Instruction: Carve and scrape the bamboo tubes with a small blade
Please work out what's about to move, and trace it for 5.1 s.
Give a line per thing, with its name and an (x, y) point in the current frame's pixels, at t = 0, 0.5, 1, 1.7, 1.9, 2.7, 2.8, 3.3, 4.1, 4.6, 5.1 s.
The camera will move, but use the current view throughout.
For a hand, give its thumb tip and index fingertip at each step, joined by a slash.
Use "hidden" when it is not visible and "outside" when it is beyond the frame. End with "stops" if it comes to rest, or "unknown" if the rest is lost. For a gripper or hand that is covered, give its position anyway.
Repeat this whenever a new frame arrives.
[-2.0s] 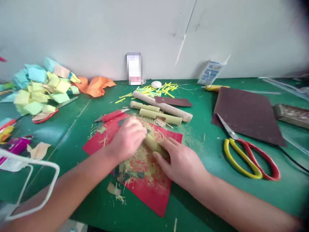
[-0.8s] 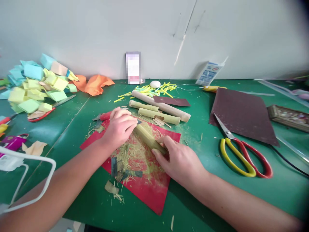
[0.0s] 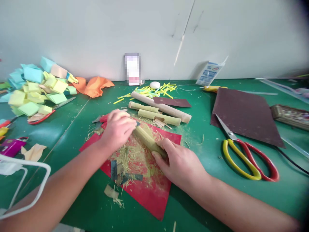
notched green bamboo tube: (149, 140) (149, 140) (153, 146) (147, 139) (149, 140) (149, 140) (148, 140) (150, 138) (157, 145) (149, 139) (149, 140)
small dark blade: (138, 124) (145, 131) (152, 140) (147, 133) (145, 131) (141, 125) (140, 123) (141, 124) (155, 139) (136, 121) (144, 127)
left hand: (139, 130)/(142, 131) (142, 135)/(146, 135) (143, 136)/(147, 136) (137, 128)/(140, 129) (141, 133)/(145, 133) (137, 126)/(141, 124) (136, 125)/(140, 123) (143, 132)/(147, 130) (147, 139)/(152, 137) (133, 123)/(137, 122) (142, 130)/(146, 131)
right hand: (157, 151)/(159, 149) (157, 151)/(159, 149) (156, 152)/(159, 150) (156, 151)/(160, 149) (156, 151)/(161, 150) (157, 151)/(161, 148) (156, 151)/(161, 151) (158, 147)/(162, 150) (158, 148)/(162, 152) (159, 154)/(162, 154) (158, 153)/(164, 156)

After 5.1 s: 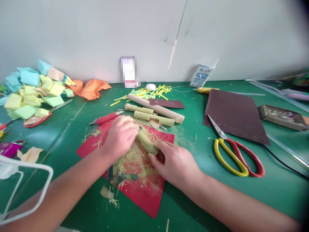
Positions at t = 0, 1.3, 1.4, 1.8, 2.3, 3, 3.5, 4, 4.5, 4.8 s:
notched green bamboo tube: (145, 141) (145, 141) (142, 132) (147, 141) (147, 143) (145, 140) (141, 138) (142, 139) (144, 140) (146, 144)
small dark blade: (140, 128) (138, 127) (151, 145) (144, 133) (145, 135) (137, 126) (134, 123) (137, 126) (141, 131) (144, 135)
left hand: (138, 132)/(142, 132) (138, 131)/(141, 133) (142, 139)/(147, 139) (140, 135)/(144, 136) (139, 135)/(142, 135) (134, 128)/(137, 127) (133, 125)/(137, 123) (129, 122)/(133, 121) (136, 131)/(141, 129) (138, 135)/(143, 133)
right hand: (153, 154)/(159, 157) (154, 154)/(160, 157) (154, 154)/(160, 156) (154, 154)/(159, 156) (153, 154)/(160, 157) (154, 156)/(155, 148) (149, 157)/(158, 154) (152, 154)/(158, 152) (151, 153)/(158, 154) (150, 154)/(158, 155)

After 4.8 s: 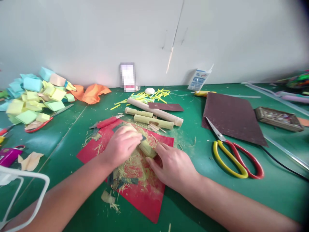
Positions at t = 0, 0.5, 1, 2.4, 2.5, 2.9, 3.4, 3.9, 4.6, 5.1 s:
notched green bamboo tube: (145, 146) (143, 135) (142, 141) (142, 140) (147, 149) (144, 135) (147, 145) (146, 144) (142, 134) (144, 135)
small dark blade: (143, 137) (148, 144) (135, 127) (134, 124) (147, 142) (150, 146) (145, 138) (145, 138) (150, 144) (149, 142)
left hand: (138, 137)/(142, 135) (139, 140)/(144, 139) (136, 134)/(139, 133) (136, 134)/(140, 134) (140, 140)/(145, 139) (144, 147)/(150, 146) (143, 144)/(148, 143) (145, 144)/(150, 145) stops

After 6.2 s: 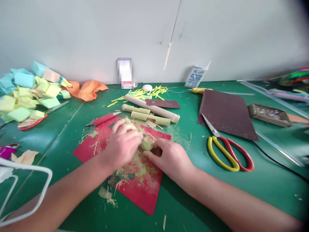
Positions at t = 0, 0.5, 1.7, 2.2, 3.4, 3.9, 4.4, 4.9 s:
notched green bamboo tube: (144, 142) (142, 139) (146, 145) (140, 137) (142, 138) stops
small dark blade: (144, 135) (139, 131) (146, 140) hidden (133, 123) (136, 128) (138, 129) (130, 127)
left hand: (142, 142)/(148, 143) (136, 133)/(139, 134) (141, 138)/(146, 139) (129, 124)/(132, 124) (130, 126)/(134, 124) (131, 129)/(136, 127) (133, 128)/(137, 126) (131, 127)/(135, 123)

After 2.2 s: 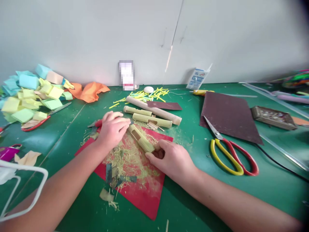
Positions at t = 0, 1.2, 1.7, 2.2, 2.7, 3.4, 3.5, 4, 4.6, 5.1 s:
small dark blade: hidden (135, 125) (138, 130) (139, 131) (132, 129) (133, 124) (139, 133) (116, 129) hidden hidden
left hand: (130, 126)/(134, 125) (132, 128)/(136, 126) (133, 130)/(138, 129) (135, 130)/(139, 128) (132, 129)/(137, 125) (133, 131)/(138, 127) (133, 132)/(138, 128) (126, 123)/(130, 122) (120, 120)/(121, 121) (122, 125)/(127, 122)

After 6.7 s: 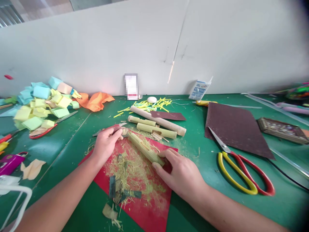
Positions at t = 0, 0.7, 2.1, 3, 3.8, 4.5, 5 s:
notched green bamboo tube: (145, 149) (147, 147) (148, 149) (150, 147) (144, 140) (144, 148) (144, 148)
small dark blade: (115, 132) (121, 136) (126, 140) (126, 142) (127, 141) (119, 142) (121, 144)
left hand: (122, 129)/(123, 134) (127, 135)/(129, 131) (127, 140)/(133, 135) (130, 140)/(133, 138) (127, 140)/(133, 138) (128, 140)/(129, 141) (130, 143)/(132, 141)
right hand: (157, 163)/(159, 160) (161, 154)/(161, 157) (158, 159)/(161, 157) (163, 154)/(159, 146) (144, 144)/(143, 139) (146, 154)/(139, 145) (144, 155)/(140, 145)

